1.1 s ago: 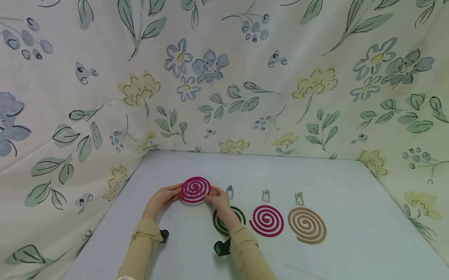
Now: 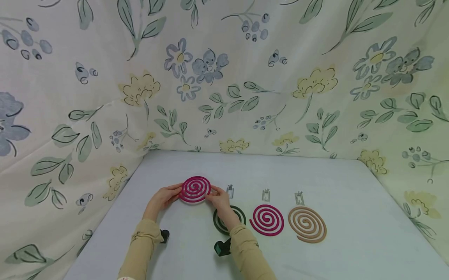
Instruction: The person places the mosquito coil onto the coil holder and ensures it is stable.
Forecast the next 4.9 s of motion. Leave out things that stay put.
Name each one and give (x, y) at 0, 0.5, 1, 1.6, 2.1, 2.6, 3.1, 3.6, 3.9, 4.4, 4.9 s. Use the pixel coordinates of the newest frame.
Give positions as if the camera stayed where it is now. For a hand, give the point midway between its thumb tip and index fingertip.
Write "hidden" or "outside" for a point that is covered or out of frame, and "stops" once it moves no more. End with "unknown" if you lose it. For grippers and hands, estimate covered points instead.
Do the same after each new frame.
left hand: (180, 187) (180, 187) (180, 187) (180, 187) (179, 187) (179, 187) (179, 188) (172, 189) (168, 187) (187, 183) (215, 194)
right hand: (207, 192) (207, 192) (207, 192) (207, 192) (207, 192) (207, 193) (206, 193) (209, 194) (216, 194) (235, 199) (246, 209)

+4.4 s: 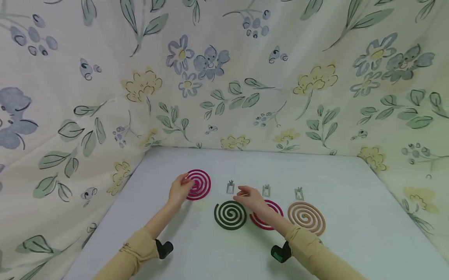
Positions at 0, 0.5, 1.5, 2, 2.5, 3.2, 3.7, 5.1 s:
dark green spiral mosquito coil: (230, 215) (230, 215) (231, 214) (230, 214) (231, 213) (230, 201) (230, 191) (233, 172)
left hand: (189, 179) (215, 189) (220, 214) (221, 214) (221, 214) (219, 203) (218, 193) (220, 175)
right hand: (235, 194) (246, 204) (243, 218) (242, 219) (242, 217) (242, 203) (245, 193) (246, 176)

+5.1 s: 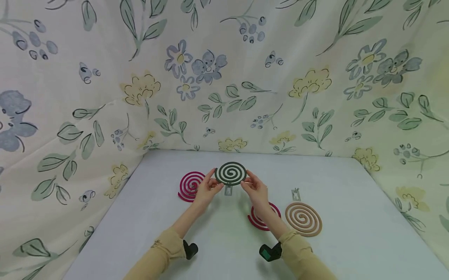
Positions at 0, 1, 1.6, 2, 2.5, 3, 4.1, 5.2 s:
dark green spiral mosquito coil: (231, 173) (231, 179) (230, 180) stops
left hand: (218, 177) (220, 183) (219, 184) (219, 184) stops
right hand: (244, 177) (241, 184) (241, 185) (240, 185) stops

